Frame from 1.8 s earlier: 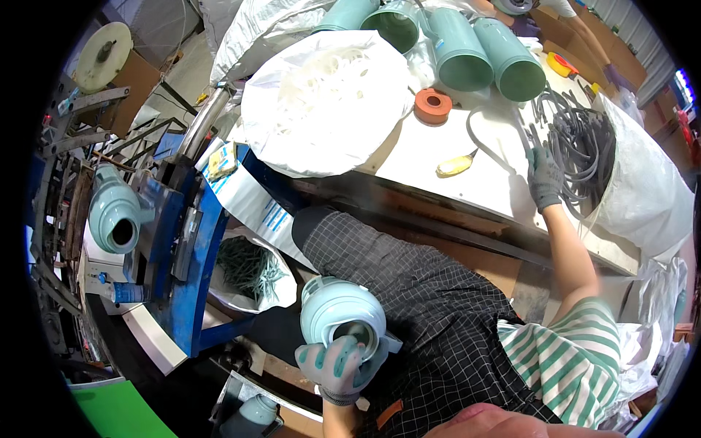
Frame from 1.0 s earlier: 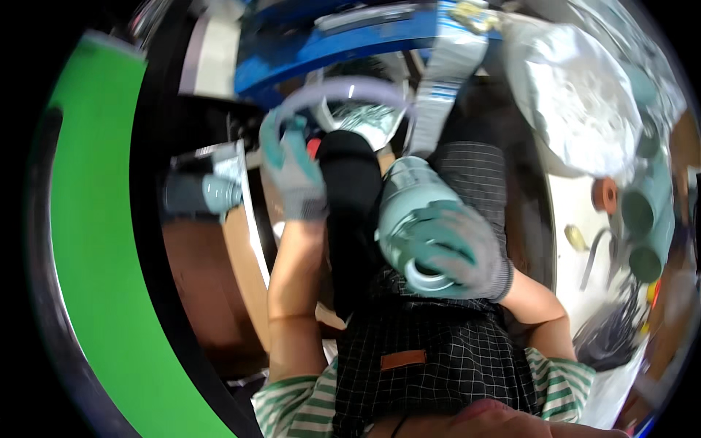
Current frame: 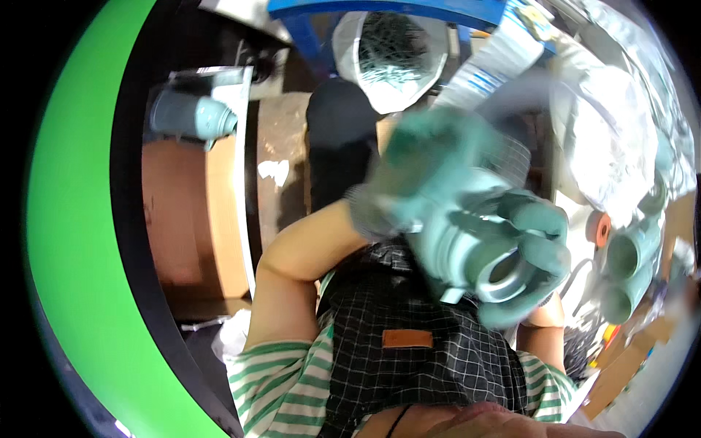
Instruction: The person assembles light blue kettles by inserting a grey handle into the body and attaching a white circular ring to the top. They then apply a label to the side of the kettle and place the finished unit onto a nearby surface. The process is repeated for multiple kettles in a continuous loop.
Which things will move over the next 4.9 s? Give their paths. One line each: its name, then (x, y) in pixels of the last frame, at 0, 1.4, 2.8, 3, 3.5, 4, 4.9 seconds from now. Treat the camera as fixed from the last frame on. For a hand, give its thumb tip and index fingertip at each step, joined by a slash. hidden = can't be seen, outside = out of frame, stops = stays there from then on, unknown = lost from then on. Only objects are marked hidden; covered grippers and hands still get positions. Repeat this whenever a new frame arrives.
light blue kettle: (473, 235) (452, 187) hidden hidden hidden hidden hidden
light blue kettle: (192, 115) (192, 115) (192, 115) (192, 115) (199, 112) (204, 106) (499, 277)
grey curved handle: (524, 88) (405, 15) hidden hidden hidden hidden hidden
left hand: (464, 197)/(474, 167) (451, 219)/(443, 124) (415, 149)/(395, 102) (294, 126)/(269, 119) (248, 106)/(235, 121) (233, 140)/(248, 131) (403, 227)/(391, 138)
right hand: (483, 289)/(522, 226) (528, 188)/(518, 162) (510, 217)/(532, 199) (499, 193)/(514, 169) (489, 187)/(500, 164) (478, 184)/(488, 164) (401, 212)/(457, 155)

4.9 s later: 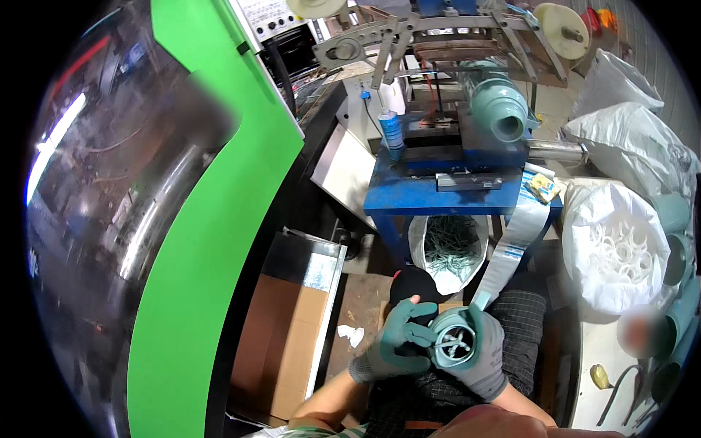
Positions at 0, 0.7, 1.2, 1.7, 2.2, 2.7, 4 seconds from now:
light blue kettle: (456, 337) (463, 324) (474, 329) (475, 253) (495, 323) (491, 328) (479, 323)
left hand: (436, 357)/(431, 304) (449, 374)/(454, 356) (460, 383)/(470, 365) (471, 307)/(457, 258) (484, 375)/(492, 310) (487, 363)/(490, 311) (467, 307)/(471, 302)
right hand: (438, 352)/(470, 310) (444, 348)/(454, 324) (457, 367)/(464, 329) (460, 290)/(469, 250) (571, 295)/(576, 288) (603, 252)/(609, 249) (471, 344)/(475, 326)

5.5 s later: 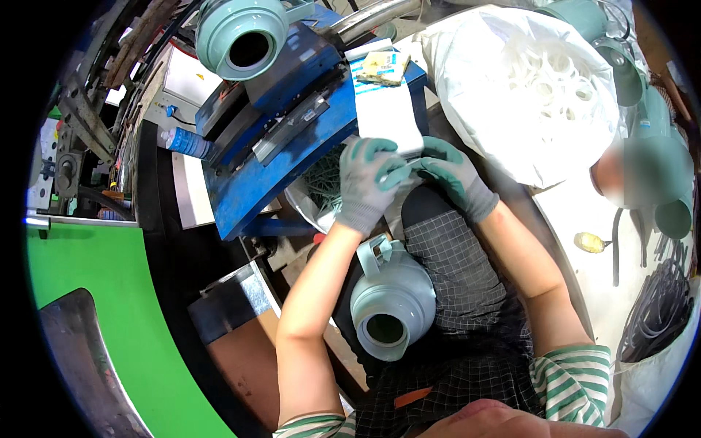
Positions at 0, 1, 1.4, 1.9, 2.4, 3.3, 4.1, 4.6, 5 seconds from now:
light blue kettle: (243, 35) (243, 35) (243, 35) (243, 35) (261, 92) (408, 324) (420, 329) (412, 340) (430, 324)
light blue kettle: (391, 301) (399, 299) (396, 305) (433, 293) (536, 105) (157, 101) (157, 101) (157, 101) hidden
grey curved handle: (619, 217) (619, 217) (619, 217) (619, 217) (619, 217) (619, 217) (669, 180) (245, 228) (327, 219)
white label backing strip: (389, 120) (388, 138) stops
small blue and white label: (410, 162) (354, 298) (359, 299) hidden hidden hidden hidden hidden hidden
left hand: (398, 169)/(394, 164) (346, 309)/(340, 304) (352, 311)/(336, 307) (350, 239)/(325, 218) (386, 204)/(351, 181) (422, 359)/(419, 358) (366, 358)/(335, 329) (276, 311)/(251, 299) (321, 281)/(335, 280)
right hand: (428, 161)/(419, 148) (479, 359)/(500, 277) (475, 357)/(495, 290) (530, 341)/(526, 262) (611, 210)/(591, 152) (306, 56)/(286, 69) (619, 236)/(626, 230) (410, 386)/(396, 330) (443, 374)/(438, 352)

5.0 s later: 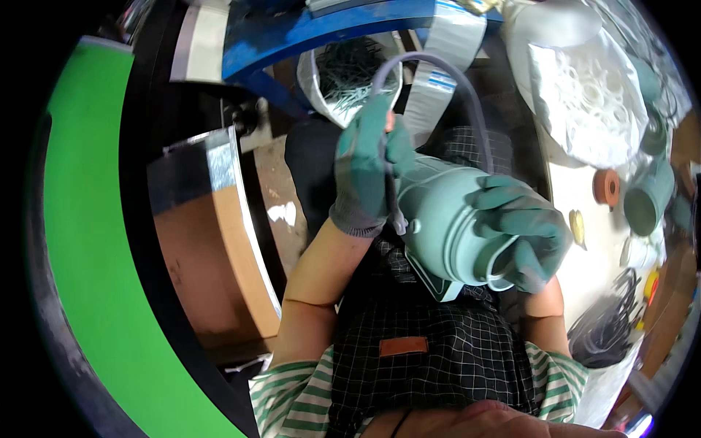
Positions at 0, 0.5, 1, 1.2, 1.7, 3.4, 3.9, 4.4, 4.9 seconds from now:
light blue kettle: (458, 221) (439, 200) (468, 233) (435, 244) (396, 249) (642, 269) stops
light blue kettle: hidden hidden hidden hidden (274, 265) (240, 264) (225, 239) (380, 213) (397, 198)
grey curved handle: (429, 57) (601, 313) (451, 75) (444, 81) (401, 113) hidden hidden hidden hidden
light blue plastic sprue: hidden hidden hidden hidden hidden hidden hidden (417, 223) (432, 211)
left hand: (376, 121)/(391, 128) (492, 275)/(490, 238) (397, 134)/(407, 156) (367, 158)/(385, 171) (454, 317)/(447, 255) (232, 287)/(236, 313) (236, 261)/(222, 265) (388, 205)/(388, 164) (418, 225)/(420, 196)
right hand: (500, 259)/(495, 234) (517, 247)/(519, 230) (482, 264)/(478, 246) (524, 180)/(535, 143) (476, 162)/(450, 117) (617, 202)/(625, 189) (501, 165)/(494, 149) (470, 189)/(404, 217) (396, 223)/(409, 160)

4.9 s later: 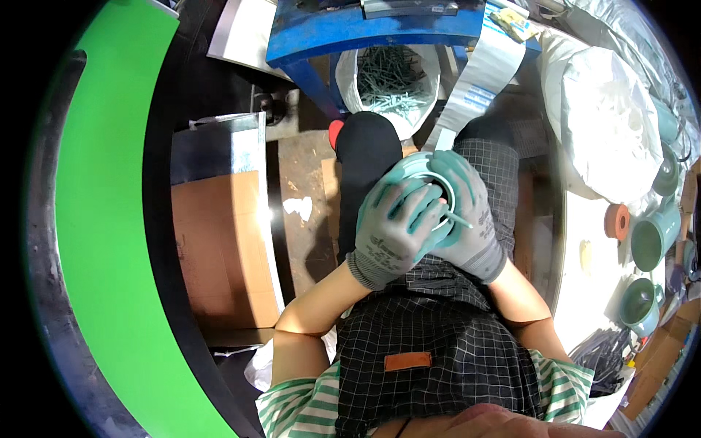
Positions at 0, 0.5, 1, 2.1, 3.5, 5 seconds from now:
light blue kettle: (422, 197) (420, 202) (443, 206) (453, 205) (447, 189) (434, 193)
white label backing strip: (480, 82) (480, 82) (480, 82) (480, 82) (480, 82) (496, 79)
light blue plastic sprue: (451, 216) (433, 231) (449, 221) hidden hidden hidden
left hand: (435, 227)/(442, 199) (430, 247)/(433, 224) (448, 264)/(461, 236) (462, 261)/(457, 168) (451, 209)/(464, 166) (431, 190)/(433, 159)
right hand: (415, 223)/(436, 164) (408, 227)/(423, 186) (435, 246)/(438, 194) (502, 232)/(498, 177) (471, 203)/(473, 183) (507, 102)/(516, 89)

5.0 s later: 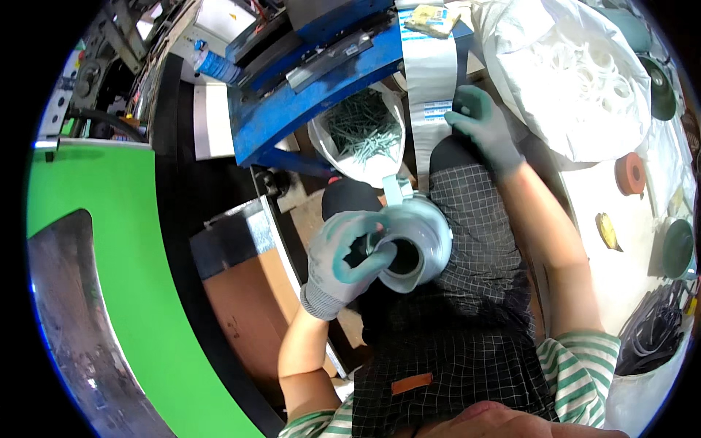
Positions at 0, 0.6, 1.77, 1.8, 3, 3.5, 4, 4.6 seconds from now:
light blue kettle: outside outside outside outside outside outside (394, 303) (424, 271)
light blue kettle: (410, 241) (401, 246) (423, 227) (420, 228) (450, 232) (594, 81) outside outside
white label backing strip: (432, 93) (432, 75) (391, 120) stops
small blue and white label: hidden (435, 123) (494, 309) (489, 308) hidden hidden hidden hidden
left hand: (389, 253)/(377, 227) (429, 123)/(423, 104) (470, 305)/(473, 292) (470, 308)/(473, 295) (371, 180)/(351, 158) (403, 85)/(373, 52) (412, 306)/(407, 297) (408, 297)/(400, 293)
right hand: (448, 116)/(456, 92) (446, 119)/(441, 111) (491, 322)/(491, 250) (485, 331)/(491, 251) (521, 314)/(530, 225) (638, 215)/(644, 168) outside (396, 116)/(412, 58)

